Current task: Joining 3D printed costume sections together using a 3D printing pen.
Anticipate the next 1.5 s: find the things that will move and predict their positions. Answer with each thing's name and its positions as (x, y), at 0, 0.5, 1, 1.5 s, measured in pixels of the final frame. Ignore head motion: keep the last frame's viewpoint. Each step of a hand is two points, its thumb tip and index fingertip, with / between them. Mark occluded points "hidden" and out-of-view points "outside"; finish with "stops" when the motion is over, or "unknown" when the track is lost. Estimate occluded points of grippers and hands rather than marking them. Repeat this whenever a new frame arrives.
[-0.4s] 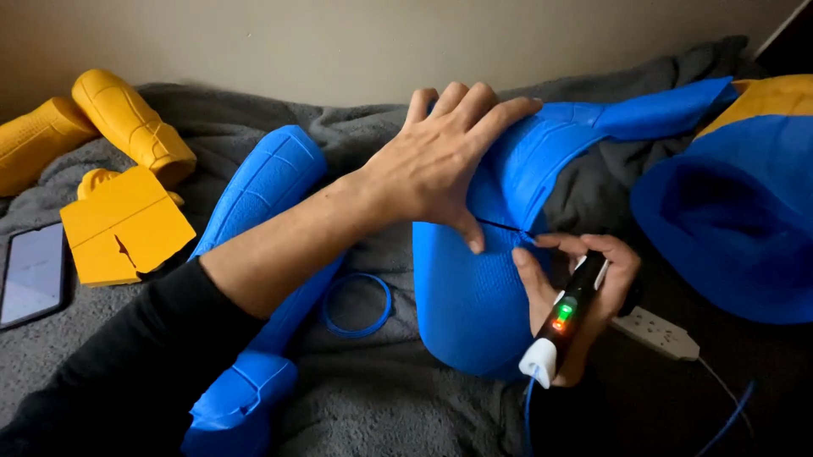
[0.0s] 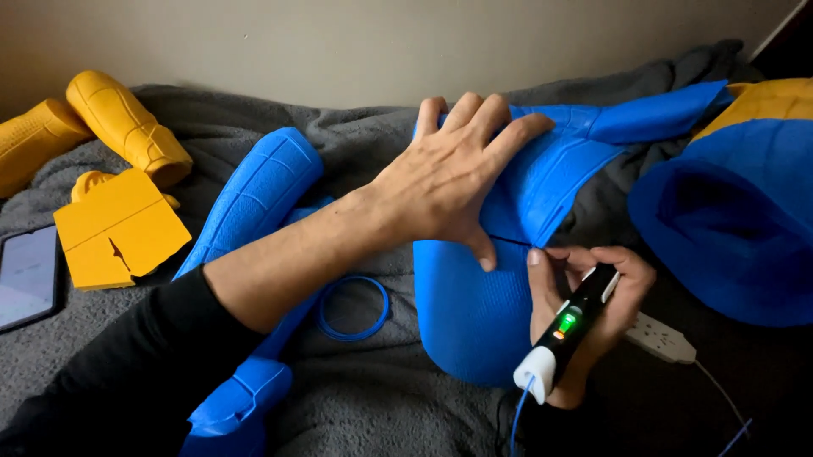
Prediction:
blue 3D printed hip and thigh costume section: (493, 251) (491, 251) (492, 255) (506, 272)
black and white 3D printing pen: (567, 330) (554, 330) (537, 334) (549, 373)
left hand: (479, 264)/(547, 116) (485, 264)/(543, 126) (476, 270)/(531, 127) (472, 281)/(570, 151)
right hand: (535, 255)/(595, 255) (533, 259)/(588, 265) (500, 272)/(573, 267) (509, 303)/(595, 307)

